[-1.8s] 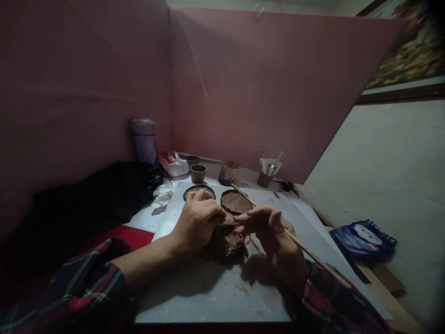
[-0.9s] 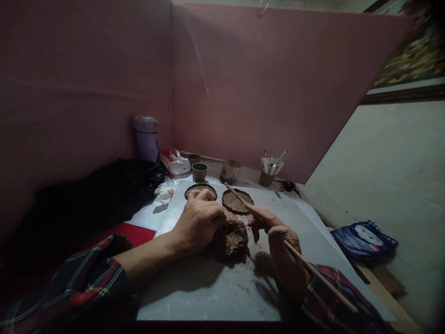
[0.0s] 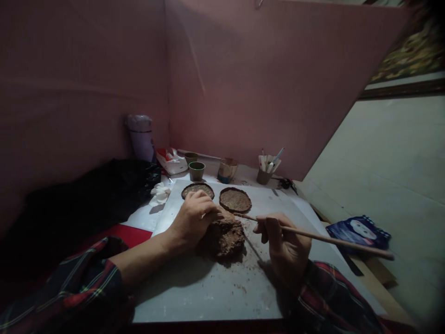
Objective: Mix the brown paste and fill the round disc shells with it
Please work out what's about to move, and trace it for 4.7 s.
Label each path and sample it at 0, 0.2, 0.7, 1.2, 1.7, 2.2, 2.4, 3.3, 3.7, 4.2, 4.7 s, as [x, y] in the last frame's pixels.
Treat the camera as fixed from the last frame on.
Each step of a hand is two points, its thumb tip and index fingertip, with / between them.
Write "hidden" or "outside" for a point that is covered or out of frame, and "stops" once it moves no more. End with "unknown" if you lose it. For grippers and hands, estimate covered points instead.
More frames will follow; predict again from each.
long wooden stick: [306, 234] [313, 243] [301, 234] [275, 245] [283, 241] [276, 247] [276, 246] [292, 239] [300, 237] stops
left hand: [219, 211]/[218, 219] [214, 205]/[214, 211] [208, 200]/[211, 197] [207, 200]/[211, 198] [207, 201]/[211, 200] stops
right hand: [267, 218]/[257, 225] [272, 219]/[260, 231] [263, 214]/[254, 233] [250, 228]/[242, 235] [254, 222]/[246, 228] [255, 231]/[246, 235] [260, 231]/[249, 233] [266, 225]/[256, 226] [270, 224]/[263, 223] [267, 224]/[257, 226] [274, 226]/[263, 228]

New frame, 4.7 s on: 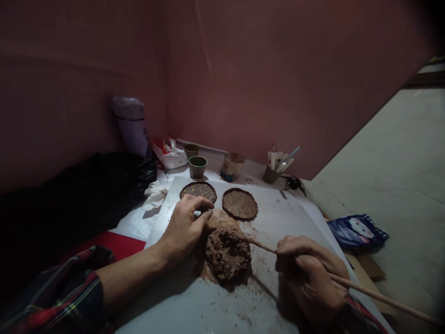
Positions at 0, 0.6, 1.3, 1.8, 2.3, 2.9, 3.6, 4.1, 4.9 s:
long wooden stick: [330, 277] [330, 277] [327, 273] [321, 277] [321, 273] [327, 277] [319, 264] [317, 258] [325, 273]
right hand: [292, 254]/[278, 257] [287, 254]/[274, 259] [282, 254]/[269, 261] [278, 252]/[264, 257] [279, 247]/[266, 252] [283, 250]/[269, 253] [275, 235]/[263, 231] [281, 228]/[267, 211] [281, 236]/[272, 220]

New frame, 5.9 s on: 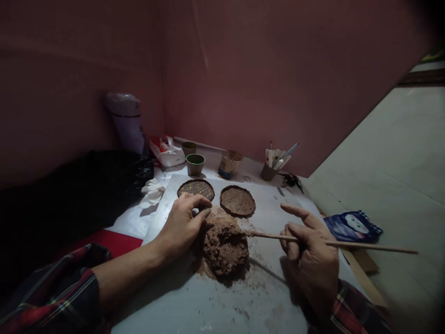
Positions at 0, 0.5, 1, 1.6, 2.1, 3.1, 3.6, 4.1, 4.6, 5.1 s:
long wooden stick: [327, 243] [316, 239] [299, 238] [334, 247] [342, 261] [343, 273] [334, 257] [324, 254] [338, 262] [327, 250]
left hand: [208, 209]/[211, 210] [209, 209]/[213, 211] [204, 215]/[215, 208] [212, 207]/[210, 215] [212, 203]/[208, 217] stops
right hand: [290, 220]/[283, 207] [284, 221]/[277, 210] [272, 224]/[267, 226] [292, 241]/[274, 254] [296, 248]/[274, 257] [294, 256]/[271, 267] [278, 249]/[259, 261] [264, 246]/[252, 262] [275, 254]/[259, 268] [273, 243]/[258, 261]

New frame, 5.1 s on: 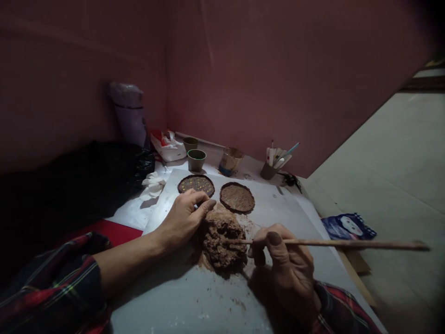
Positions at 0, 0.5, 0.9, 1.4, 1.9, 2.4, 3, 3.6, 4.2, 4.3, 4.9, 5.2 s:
long wooden stick: [325, 243] [337, 247] [338, 247] [337, 235] [334, 244] [331, 248] [326, 268] [330, 241] [322, 238] [318, 240] [319, 238] [332, 239]
right hand: [272, 236]/[258, 253] [273, 241]/[260, 257] [275, 233]/[265, 254] [290, 225]/[271, 237] [282, 231]/[265, 244] [292, 234]/[273, 249] [271, 243]/[256, 251] [276, 233]/[267, 257] [281, 226]/[263, 238] [270, 227]/[254, 241] [267, 230]/[254, 251] [286, 231]/[269, 253]

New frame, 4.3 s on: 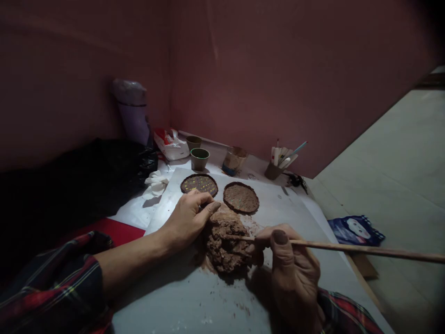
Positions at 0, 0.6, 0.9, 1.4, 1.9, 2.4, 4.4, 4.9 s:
long wooden stick: [330, 246] [331, 244] [345, 246] [338, 239] [338, 230] [342, 253] hidden [339, 256]
right hand: [277, 231]/[259, 245] [273, 234]/[260, 255] [294, 235]/[276, 258] [283, 229]/[265, 239] [303, 224]/[282, 237] [295, 234]/[275, 245] unknown

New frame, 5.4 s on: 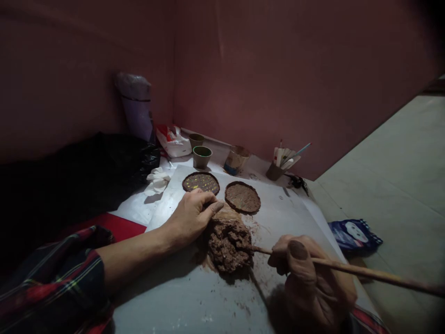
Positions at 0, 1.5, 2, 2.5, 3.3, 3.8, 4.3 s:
long wooden stick: hidden [332, 261] [339, 256] [341, 266] [338, 271] [339, 265] hidden

